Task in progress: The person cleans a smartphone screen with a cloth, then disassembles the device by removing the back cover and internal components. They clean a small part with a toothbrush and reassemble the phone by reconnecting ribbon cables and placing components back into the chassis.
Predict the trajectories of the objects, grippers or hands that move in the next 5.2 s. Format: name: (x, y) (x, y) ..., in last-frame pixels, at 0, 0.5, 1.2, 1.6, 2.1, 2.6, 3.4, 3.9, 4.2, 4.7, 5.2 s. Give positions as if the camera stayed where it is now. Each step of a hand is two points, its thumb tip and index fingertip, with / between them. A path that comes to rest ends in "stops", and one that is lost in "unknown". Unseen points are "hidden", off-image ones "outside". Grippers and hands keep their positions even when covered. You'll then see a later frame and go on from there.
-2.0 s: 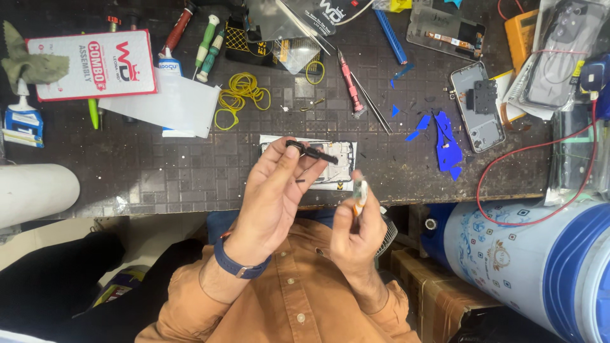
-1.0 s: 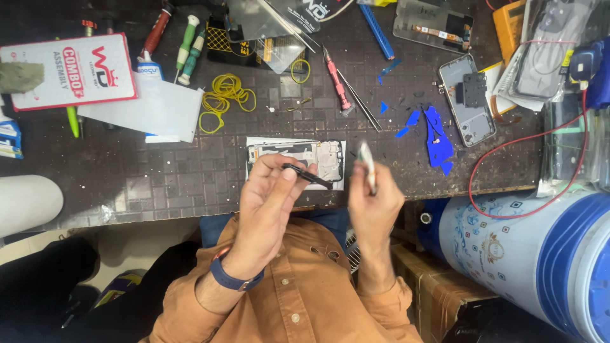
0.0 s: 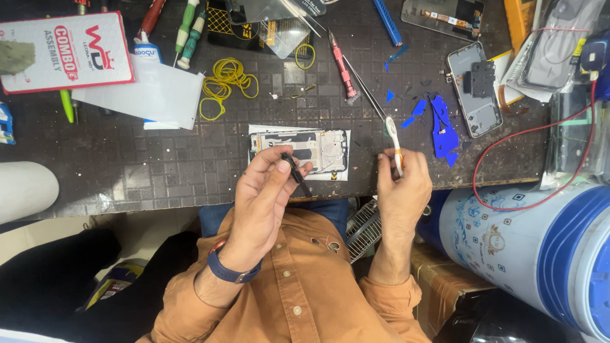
white and orange toothbrush: (397, 152) (396, 155) (347, 184) (333, 200) (340, 197) (330, 191) (328, 195) (327, 191) (330, 192) (335, 191) (328, 195)
small black and silver speaker module: (296, 174) (296, 174) (302, 186) (303, 193) (312, 204) (313, 214) (311, 214) (311, 213) (313, 215) (308, 206) (308, 218)
left hand: (281, 165)/(291, 151) (281, 165)/(291, 151) (295, 175)/(310, 156) (298, 185)/(311, 166) (305, 190)/(319, 173) (303, 193)/(319, 177) (302, 193)/(315, 177) (300, 192)/(314, 175) (304, 197)/(318, 180) (301, 191)/(314, 175) (301, 197)/(316, 182)
right hand: (385, 155)/(390, 154) (395, 162)/(390, 152) (356, 189)/(356, 165) (334, 202)/(319, 186) (337, 203)/(339, 194) (329, 197)/(331, 190) (330, 203)/(327, 192) (331, 200)/(327, 190) (332, 201)/(333, 190) (337, 199)/(338, 190) (333, 203)/(330, 194)

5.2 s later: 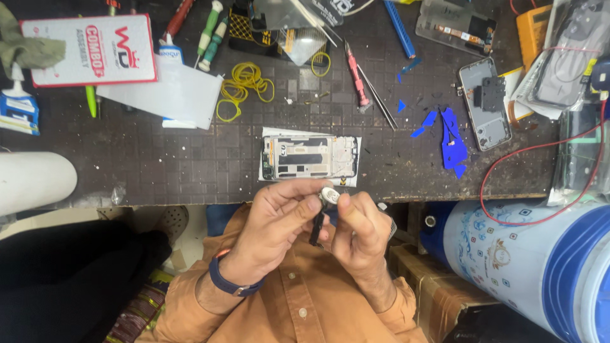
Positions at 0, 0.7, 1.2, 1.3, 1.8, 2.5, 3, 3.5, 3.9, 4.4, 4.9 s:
white and orange toothbrush: (337, 199) (330, 208) (325, 209) (330, 207) (387, 184) (392, 106) stops
small black and silver speaker module: (317, 221) (316, 214) (311, 214) (315, 215) (317, 216) (329, 205) (335, 207) (338, 178) (343, 178) (318, 176) (335, 167)
open smartphone chassis: (310, 157) (310, 157) (310, 157) (310, 157) (310, 157) (310, 157) (310, 157) (315, 159) (315, 158) (324, 159) (325, 160)
left hand: (312, 200)/(326, 186) (310, 199)/(322, 185) (307, 199)/(320, 185) (311, 202)/(325, 187) (304, 201)/(318, 187) (312, 205)/(315, 200) (294, 187)/(266, 136) (293, 187)/(269, 137) (298, 187)/(270, 130) (277, 166)/(283, 142) (280, 165)/(284, 143)
right hand: (341, 208)/(341, 198) (331, 215)/(337, 205) (332, 214)/(333, 201) (335, 212)/(336, 200) (370, 190)/(382, 175) (360, 190)/(350, 183) (340, 204)/(340, 200) (344, 186)/(338, 169) (351, 183)/(340, 164) (329, 181)/(331, 174) (346, 183)/(352, 176)

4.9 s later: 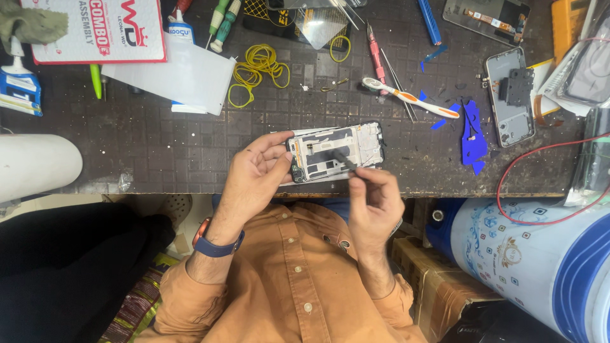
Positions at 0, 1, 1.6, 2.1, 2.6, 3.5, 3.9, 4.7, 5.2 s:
small black and silver speaker module: (344, 160) (424, 151) (420, 151) stops
orange ribbon cable: (539, 111) (539, 111) (539, 111) (539, 111) (539, 111) (539, 111) (539, 111) (498, 137) (348, 166)
left hand: (289, 156)/(293, 134) (286, 156)/(277, 119) (285, 155)/(278, 126) (299, 179)/(278, 116) (298, 177)/(284, 126) (298, 179)/(290, 130) (301, 181)/(288, 130) (297, 177)/(284, 129) (296, 178)/(282, 124)
right hand: (356, 177)/(363, 171) (413, 168)/(417, 161) (408, 167)/(420, 157) (413, 169)/(429, 158) (415, 166)/(426, 160) (496, 145)/(515, 135) (513, 129)/(522, 126) (486, 149)/(490, 144) (334, 175)/(341, 157)

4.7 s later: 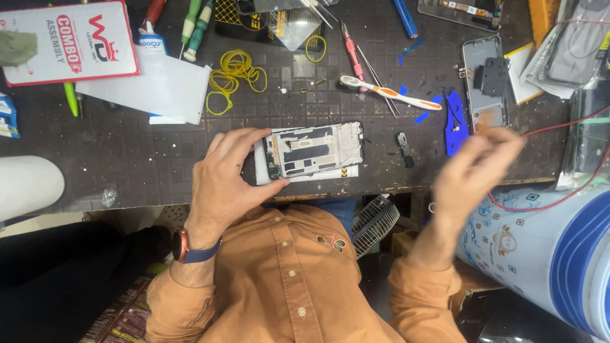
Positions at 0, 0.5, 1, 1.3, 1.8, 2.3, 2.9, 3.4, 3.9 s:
open smartphone chassis: (314, 151) (311, 149) (309, 142) (311, 140) (314, 157) (327, 161) (332, 159) (343, 163) (334, 157)
orange ribbon cable: (484, 126) (335, 164) (336, 160) (350, 155) (364, 185) (374, 199) (377, 199) (378, 183) (320, 194)
flat white packet with yellow mark: (315, 175) (315, 175) (293, 189) (292, 190) (283, 196) (315, 129) (297, 135) stops
left hand: (284, 179)/(267, 132) (283, 180)/(264, 127) (284, 170)/(279, 132) (277, 155)/(279, 129) (262, 146)/(281, 128) (267, 138)/(300, 126) (273, 139)/(304, 131) (295, 144)/(322, 142) (287, 141)/(315, 142)
right hand: (472, 138)/(477, 133) (322, 174)/(327, 156) (322, 164)/(326, 152) (332, 160)/(342, 143) (351, 179)/(358, 172) (353, 189)/(366, 184) (367, 186)/(375, 186) (369, 170)/(371, 169) (310, 195)/(311, 173)

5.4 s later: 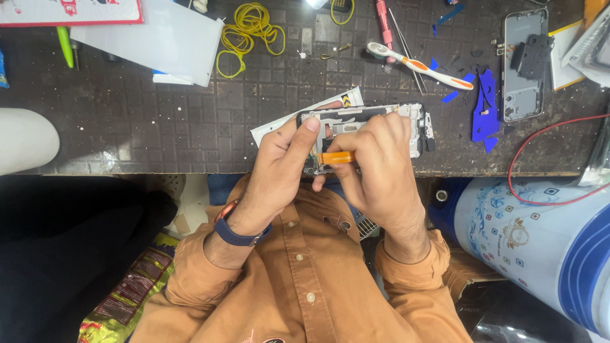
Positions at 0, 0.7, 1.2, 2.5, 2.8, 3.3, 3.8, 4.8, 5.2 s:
open smartphone chassis: (355, 136) (341, 139) (293, 139) (328, 116) stops
orange ribbon cable: (338, 157) (345, 123) (385, 147) (387, 155) (351, 160) (370, 161) (377, 166) hidden hidden
flat white packet with yellow mark: (295, 116) (295, 116) (319, 162) (334, 143) stops
left hand: (311, 121)/(337, 123) (319, 143)/(323, 114) (252, 151)/(254, 131) (302, 124)/(279, 91) (338, 158)/(335, 152) (321, 156)/(328, 158) (341, 184)/(342, 182) (332, 177)/(324, 164) (307, 161)/(307, 170)
right hand: (333, 154)/(340, 146) (332, 131)/(347, 110) (352, 173)/(384, 117) (393, 150)/(387, 153) (358, 157)/(358, 158) (376, 164)/(379, 151) (392, 155)/(381, 156) (345, 174)/(336, 153) (323, 168)/(323, 153)

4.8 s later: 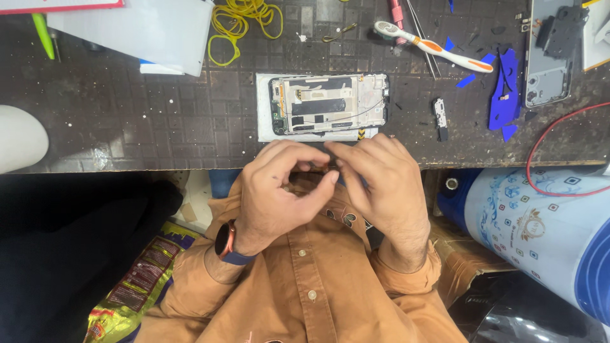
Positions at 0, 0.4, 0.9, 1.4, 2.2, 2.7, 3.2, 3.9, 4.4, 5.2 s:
orange ribbon cable: hidden hidden (307, 148) (294, 121) stops
left hand: (329, 170)/(320, 157) (303, 153)/(304, 163) (284, 149)/(297, 146) (274, 135)/(272, 120) (279, 135)/(281, 116) (278, 136)/(283, 118) (276, 138)/(285, 120) (279, 136)/(281, 117) (277, 141)/(284, 120) (279, 144)/(282, 119)
right hand: (344, 167)/(333, 145) (320, 160)/(318, 145) (310, 154)/(315, 139) (307, 131)/(298, 113) (311, 132)/(298, 114) (309, 131)/(297, 117) stops

